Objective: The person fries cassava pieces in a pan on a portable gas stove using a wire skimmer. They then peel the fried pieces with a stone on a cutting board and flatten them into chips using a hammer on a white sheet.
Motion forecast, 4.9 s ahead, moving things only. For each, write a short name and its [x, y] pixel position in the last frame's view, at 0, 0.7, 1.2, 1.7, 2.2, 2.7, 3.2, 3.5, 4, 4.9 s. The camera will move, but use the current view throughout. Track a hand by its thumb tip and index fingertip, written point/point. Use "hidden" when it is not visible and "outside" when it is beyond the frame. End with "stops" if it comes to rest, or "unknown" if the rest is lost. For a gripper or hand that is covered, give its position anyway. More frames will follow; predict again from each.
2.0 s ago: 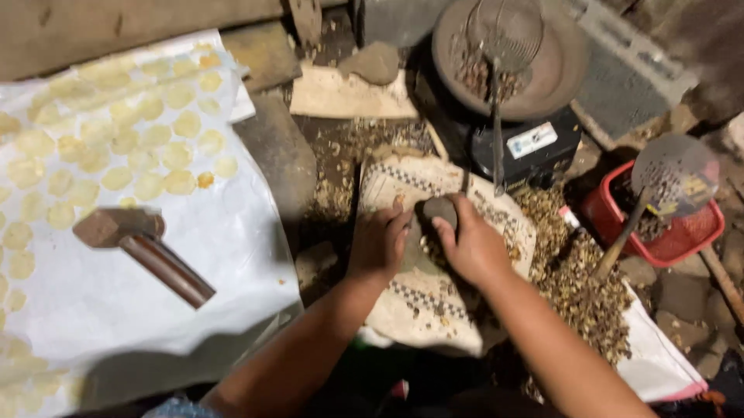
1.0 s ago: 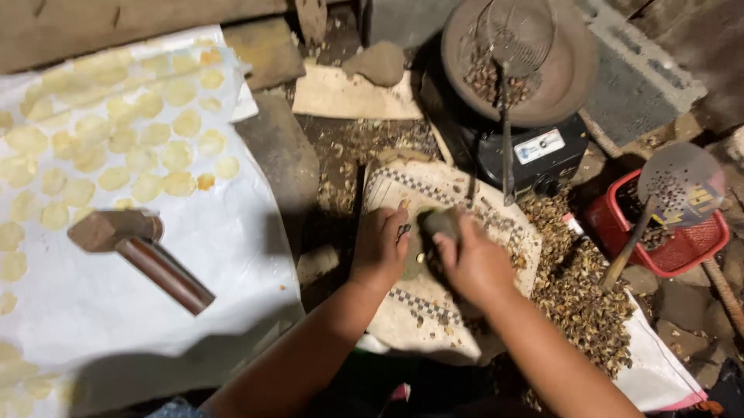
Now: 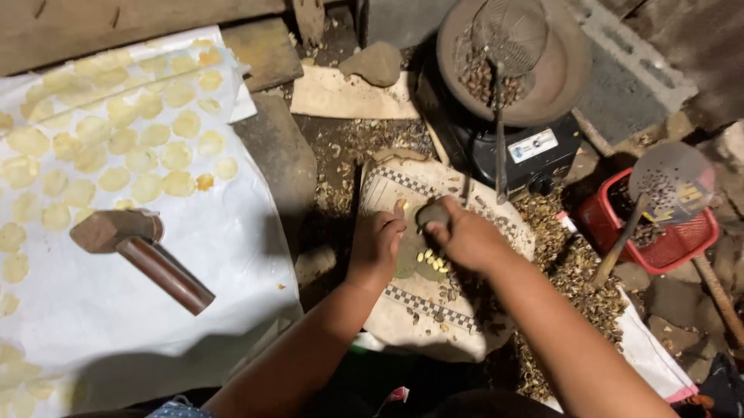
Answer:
round grey stone: [432, 216] [423, 233] [423, 218] [425, 226] [422, 214] [418, 213] [415, 211] [424, 217] [494, 248] [494, 248]
wire skimmer: [501, 67] [501, 67] [501, 67] [501, 67] [501, 67] [501, 67] [501, 67] [501, 67] [501, 67] [535, 67]
left hand: [403, 232]/[404, 225] [402, 230]/[401, 223] [396, 234]/[400, 224] [404, 234]/[401, 205] [386, 226]/[393, 216] [390, 224]/[398, 201] [394, 243]/[391, 210] [391, 241]/[387, 210] [388, 245]/[392, 215] [384, 247]/[389, 216]
right hand: [430, 234]/[436, 212] [415, 253]/[418, 232] [422, 233]/[430, 204] [430, 247]/[435, 221] [421, 228]/[432, 207] [422, 230]/[427, 202] [415, 223]/[426, 204] [424, 231]/[433, 207] [532, 189]/[524, 195] [596, 181]/[600, 156]

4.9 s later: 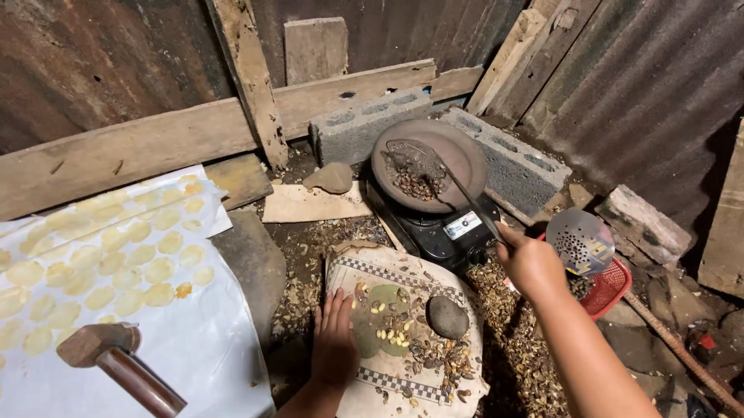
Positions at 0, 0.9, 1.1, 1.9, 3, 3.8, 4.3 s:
wire skimmer: [439, 172] [439, 185] [429, 185] [460, 195] [433, 194] [459, 196] [437, 197]
right hand: [500, 247]/[499, 228] [485, 231]/[478, 245] [473, 234]/[461, 240] [515, 243]/[510, 242] [495, 242]/[491, 253] [513, 252]/[506, 245] [507, 249]/[499, 248]

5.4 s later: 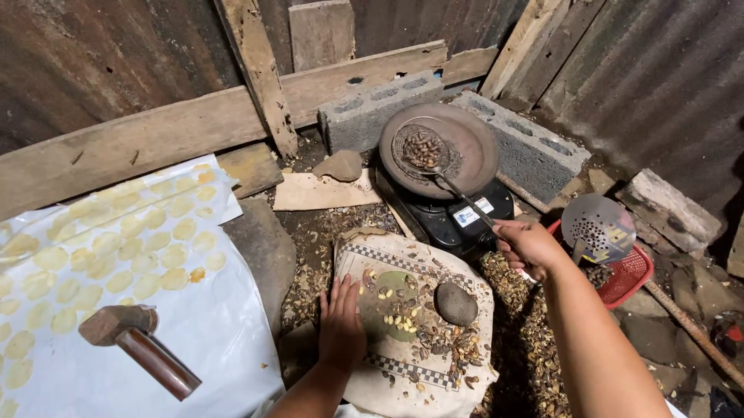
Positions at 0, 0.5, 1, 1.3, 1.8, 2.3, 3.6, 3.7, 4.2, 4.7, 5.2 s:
handful of peeled yellow pieces: [400, 322] [400, 322] [403, 315] [388, 320] [351, 304] [345, 291] [364, 304] [356, 314] [348, 310] [360, 320] [51, 232]
left hand: [352, 314]/[356, 285] [367, 303]/[372, 295] [402, 330]/[398, 325] [394, 333]/[399, 327] [363, 300]/[359, 310] [360, 291]/[356, 275] [359, 280]/[372, 282] [362, 291]/[356, 302] [352, 286]/[357, 291] [382, 334]/[370, 305] outside/[31, 221]
right hand: [500, 229]/[488, 225] [411, 319]/[410, 315] [419, 334]/[414, 326] [438, 314]/[436, 310] [413, 322]/[411, 313] [399, 319]/[398, 311] [379, 296]/[373, 293] [389, 297]/[389, 297] [408, 299]/[405, 301] [375, 324]/[373, 315] [149, 341]/[186, 293]

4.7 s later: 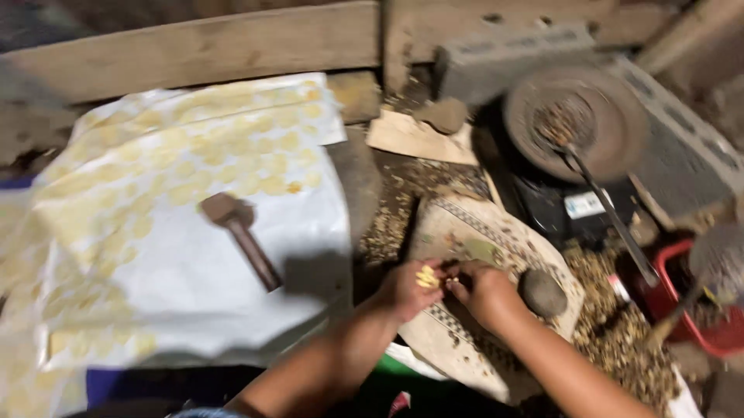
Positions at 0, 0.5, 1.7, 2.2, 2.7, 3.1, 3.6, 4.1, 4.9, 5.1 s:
hammer with brown handle: [239, 233] [239, 233] [371, 177] [339, 189] [342, 192] [331, 191] [328, 171] [321, 192] [325, 193] [315, 171]
handful of peeled yellow pieces: [427, 276] [189, 109] hidden hidden hidden hidden hidden hidden hidden hidden
left hand: [450, 296]/[445, 265] [152, 70]/[187, 92] [308, 203]/[306, 195] [299, 202]/[303, 197] [293, 199]/[289, 198] [276, 205]/[280, 197] [293, 199]/[296, 195] [266, 209]/[265, 200] [258, 213]/[254, 202] [248, 210]/[246, 201]
right hand: [453, 285]/[452, 276] [253, 233]/[287, 200] [352, 197]/[364, 178] [323, 199]/[348, 201] [327, 202]/[357, 197] [316, 199]/[350, 190] [314, 180]/[338, 182] [306, 202]/[334, 202] [310, 205]/[337, 202] [296, 179]/[324, 180]

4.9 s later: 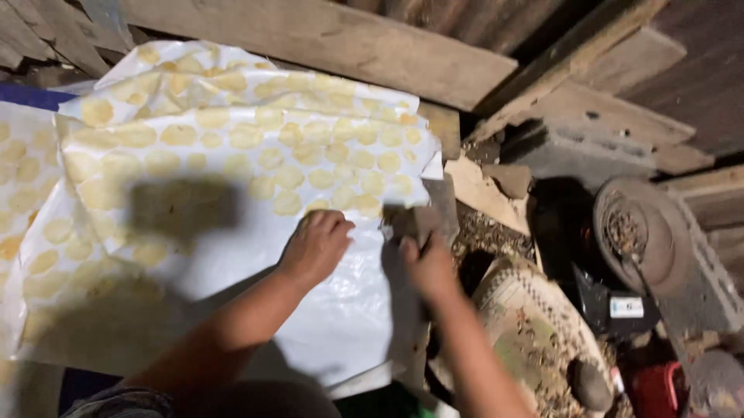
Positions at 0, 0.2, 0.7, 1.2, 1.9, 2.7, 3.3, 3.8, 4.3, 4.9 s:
hammer with brown handle: [416, 232] [435, 217] [489, 213] [411, 228] [386, 237] [384, 230] [437, 198] [365, 217] [389, 212] [356, 235]
left hand: [350, 239]/[351, 227] [340, 232]/[342, 223] [357, 229]/[355, 230] [336, 233]/[348, 220] [335, 259]/[334, 243] [289, 211]/[289, 203] [332, 227]/[337, 208] [266, 219]/[267, 209] [326, 226]/[327, 223] [280, 223]/[283, 216]
right hand: [404, 243]/[423, 244] [419, 222]/[438, 227] [470, 229]/[479, 253] [394, 238]/[412, 241] [371, 250]/[395, 247] [368, 240]/[393, 241] [414, 212]/[420, 236] [352, 229]/[373, 230] [367, 226]/[389, 237] [343, 248]/[371, 242]

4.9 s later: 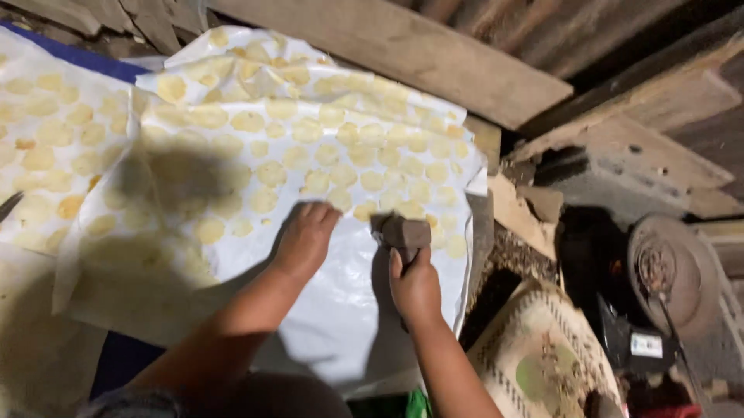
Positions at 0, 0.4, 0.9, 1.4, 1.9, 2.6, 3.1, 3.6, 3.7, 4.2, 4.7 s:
hammer with brown handle: [406, 243] [506, 236] [407, 234] [389, 246] [438, 223] [406, 220] [364, 233] [370, 225] [372, 234] [371, 254] [371, 254]
white sheet with flattened chips: [273, 235] [273, 235] [273, 235] [273, 235] [273, 235] [273, 235] [273, 235] [273, 235] [273, 235] [304, 229] [280, 218]
left hand: [337, 221]/[340, 214] [358, 236]/[363, 231] [327, 230]/[335, 221] [302, 232]/[302, 207] [336, 229]/[339, 219] [321, 219]/[320, 214] [294, 216]/[302, 207] [254, 206]/[264, 193] [171, 177]/[174, 161] [124, 127]/[135, 129] [21, 78]/[36, 90]
right hand: [393, 254]/[418, 251] [455, 248]/[439, 277] [386, 251]/[402, 253] [376, 258]/[402, 249] [406, 241]/[416, 259] [385, 234]/[394, 237] [347, 247]/[371, 242] [347, 243]/[370, 231] [350, 252]/[365, 231] [497, 196]/[499, 206] [512, 173]/[511, 166]

